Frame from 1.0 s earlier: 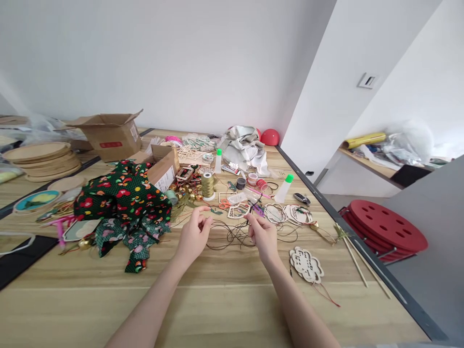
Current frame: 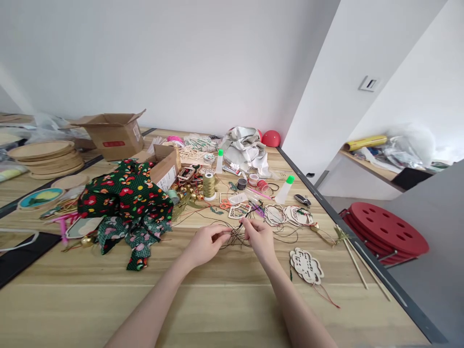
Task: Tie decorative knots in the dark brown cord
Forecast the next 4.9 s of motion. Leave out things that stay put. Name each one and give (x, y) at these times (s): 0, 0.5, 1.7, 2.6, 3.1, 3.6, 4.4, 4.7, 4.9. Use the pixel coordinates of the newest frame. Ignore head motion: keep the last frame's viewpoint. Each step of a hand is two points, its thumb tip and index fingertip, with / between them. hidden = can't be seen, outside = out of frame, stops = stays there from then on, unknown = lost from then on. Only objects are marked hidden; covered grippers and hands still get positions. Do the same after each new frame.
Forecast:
dark brown cord: (236, 233) (227, 232) (226, 228) (225, 228) (236, 227) (233, 228) (226, 226) stops
left hand: (230, 237)/(234, 234) (233, 230)/(232, 240) (228, 224)/(228, 232) (227, 226)/(228, 228) (230, 230)/(232, 238) (236, 235)/(236, 241) (228, 223)/(227, 227) stops
right hand: (244, 218)/(241, 227) (228, 233)/(227, 233) (221, 253)/(224, 253) (242, 230)/(242, 212) (233, 224)/(227, 230) (230, 226)/(223, 233) (227, 232)/(221, 226) (227, 235)/(219, 228) (229, 236)/(220, 230)

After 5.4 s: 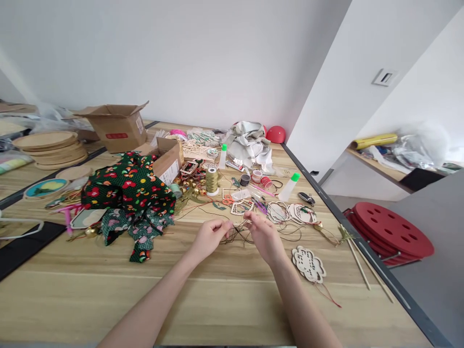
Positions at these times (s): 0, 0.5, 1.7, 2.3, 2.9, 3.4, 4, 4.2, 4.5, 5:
dark brown cord: (238, 230) (239, 230) (233, 227) (230, 226) (232, 224) (231, 225) (226, 223) (224, 220) (222, 217) (220, 222)
left hand: (233, 222)/(228, 238) (217, 212)/(209, 230) (232, 222)/(232, 230) (230, 220)/(229, 222) (232, 227)/(236, 226) (231, 221)/(232, 229) (228, 217)/(227, 221) (227, 216)/(225, 218) (225, 215)/(224, 219) (218, 211)/(217, 212)
right hand: (253, 217)/(256, 232) (260, 213)/(263, 226) (242, 219)/(240, 221) (229, 232)/(229, 234) (232, 229)/(231, 232) (236, 226)/(237, 227) (258, 213)/(264, 210) (232, 230)/(236, 232) (213, 245)/(218, 235) (249, 267)/(244, 270)

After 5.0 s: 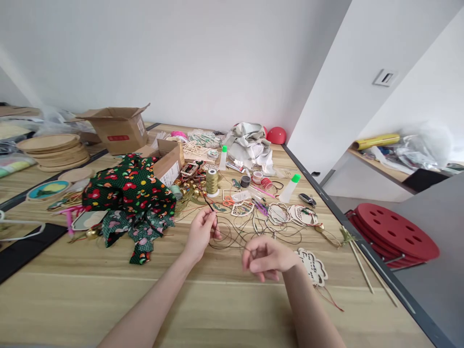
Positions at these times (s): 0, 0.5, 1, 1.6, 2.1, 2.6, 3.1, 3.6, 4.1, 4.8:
dark brown cord: (220, 223) (228, 224) (228, 225) (230, 226) (232, 227) (232, 228) (231, 233) (234, 235) (245, 233) (236, 228)
left hand: (218, 213)/(217, 214) (227, 222)/(227, 221) (228, 222)/(229, 224) (232, 223)/(229, 224) (231, 225)/(231, 226) (230, 227)/(229, 228) (228, 232)/(231, 236) (235, 233)/(234, 238) (223, 227)/(213, 234) unknown
right hand: (250, 269)/(244, 272) (259, 214)/(258, 207) (229, 244)/(228, 248) (234, 230)/(232, 229) (233, 230)/(232, 227) (234, 229)/(232, 227) (233, 228)/(232, 230) (233, 227)/(235, 235) (250, 217)/(250, 223) (259, 212)/(258, 218)

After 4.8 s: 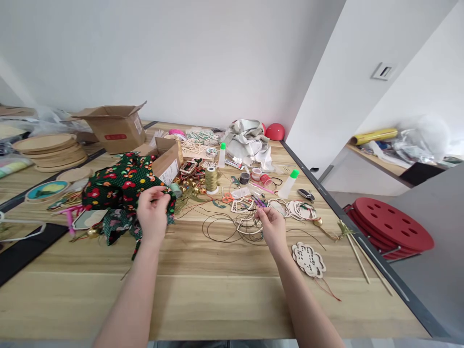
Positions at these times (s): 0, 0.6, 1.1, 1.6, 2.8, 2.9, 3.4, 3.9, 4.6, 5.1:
dark brown cord: (236, 224) (238, 224) (228, 222) (226, 219) (230, 224) (230, 223) (229, 224) (228, 223) stops
right hand: (258, 208)/(258, 213) (241, 217)/(242, 222) (232, 226)/(232, 222) (228, 235)/(234, 207) (234, 224)/(231, 223) (235, 223)/(232, 221) (237, 227)/(229, 221) (234, 227)/(229, 221) (231, 224)/(227, 224) (232, 226)/(226, 225)

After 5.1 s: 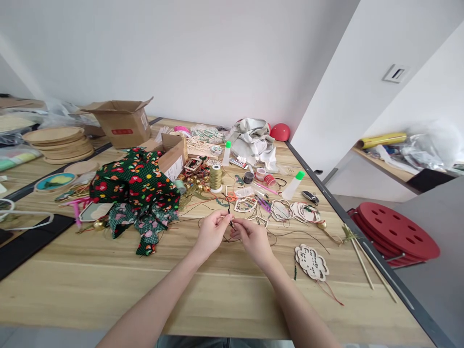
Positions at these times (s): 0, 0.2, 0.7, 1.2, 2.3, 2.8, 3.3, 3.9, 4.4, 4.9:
dark brown cord: (231, 219) (229, 220) (230, 220) (232, 220) (242, 224) (244, 224) (240, 229) (231, 222) (231, 221) (244, 224)
left hand: (233, 215)/(232, 218) (231, 213)/(229, 216) (231, 212)/(230, 213) (233, 215)/(232, 216) (228, 214)/(225, 228) (217, 209)/(211, 226) (239, 221)/(235, 241) (229, 211)/(231, 219) (232, 218)/(235, 223) (240, 227)/(239, 236)
right hand: (236, 225)/(230, 224) (235, 226)/(229, 224) (234, 225)/(229, 225) (236, 225)/(230, 219) (265, 210)/(267, 219) (265, 213)/(268, 224) (253, 217)/(251, 227) (243, 219)/(243, 222) (234, 229)/(230, 226) (243, 218)/(244, 222)

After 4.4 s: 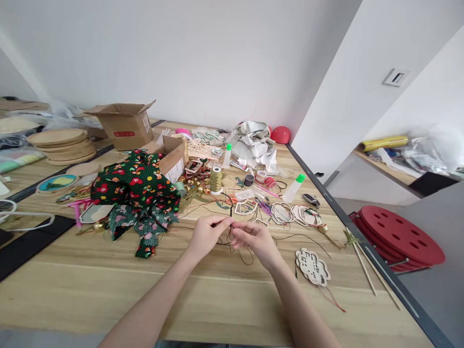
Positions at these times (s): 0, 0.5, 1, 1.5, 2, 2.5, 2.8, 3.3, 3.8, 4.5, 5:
dark brown cord: (231, 224) (244, 227) (244, 228) (241, 229) (239, 225) (235, 226) (235, 226) (236, 226) (236, 227) (230, 224) (225, 222)
left hand: (232, 220)/(235, 226) (240, 230)/(239, 239) (249, 240)/(250, 255) (232, 227)/(237, 226) (234, 229)/(237, 234) (231, 225)/(237, 226) (232, 226)/(235, 232) (231, 229)/(235, 237) (236, 223)/(233, 239) (224, 216)/(221, 229) (202, 202)/(203, 210)
right hand: (234, 232)/(230, 229) (243, 221)/(245, 225) (244, 220)/(245, 225) (245, 221)/(247, 230) (240, 225)/(240, 223) (237, 228)/(233, 227) (237, 227)/(233, 227) (239, 228)/(236, 228) (238, 230)/(236, 233) (260, 224)/(259, 223) unknown

